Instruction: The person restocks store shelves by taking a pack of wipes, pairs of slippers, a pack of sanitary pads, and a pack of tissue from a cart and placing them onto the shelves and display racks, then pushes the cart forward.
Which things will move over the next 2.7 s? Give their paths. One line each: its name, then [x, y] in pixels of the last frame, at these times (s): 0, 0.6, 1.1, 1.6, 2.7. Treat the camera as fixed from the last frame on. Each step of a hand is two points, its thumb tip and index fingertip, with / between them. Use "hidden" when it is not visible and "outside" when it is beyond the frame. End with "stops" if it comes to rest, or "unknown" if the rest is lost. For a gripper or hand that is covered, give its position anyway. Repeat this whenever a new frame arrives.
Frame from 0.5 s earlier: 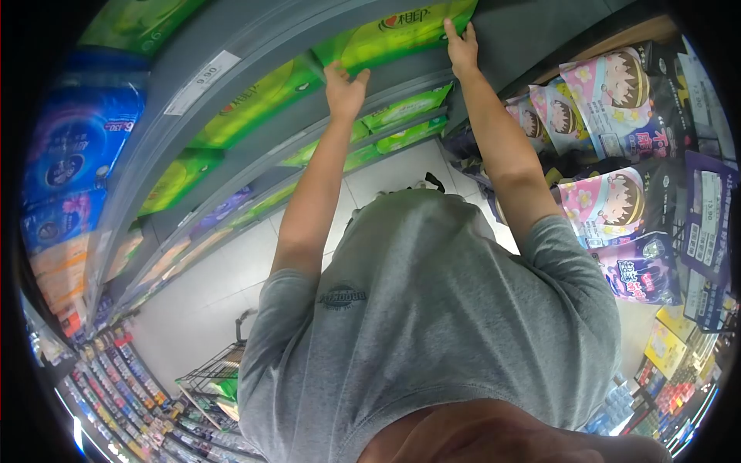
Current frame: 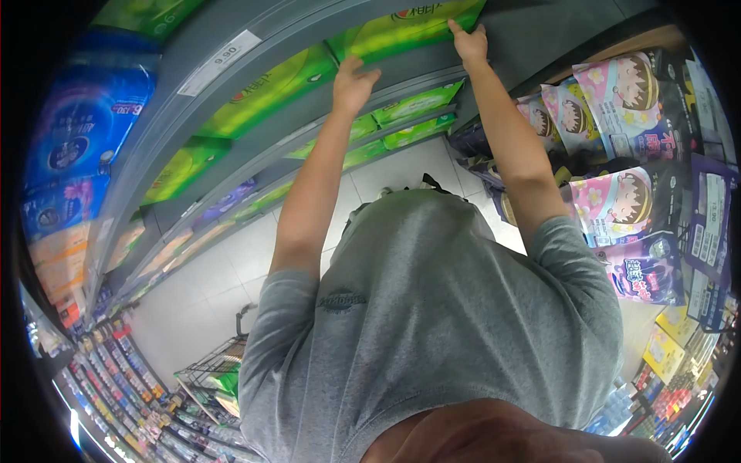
green tissue multipack: [405, 29] [425, 10] stops
left hand: [376, 74]/[358, 60] [321, 240]/[321, 244] [368, 218]/[366, 214] [346, 358]/[348, 361] [354, 410]/[355, 410]
right hand: [451, 25]/[475, 23] [487, 226]/[488, 230] [440, 187]/[436, 185] [470, 278]/[472, 278] [311, 354]/[314, 350]

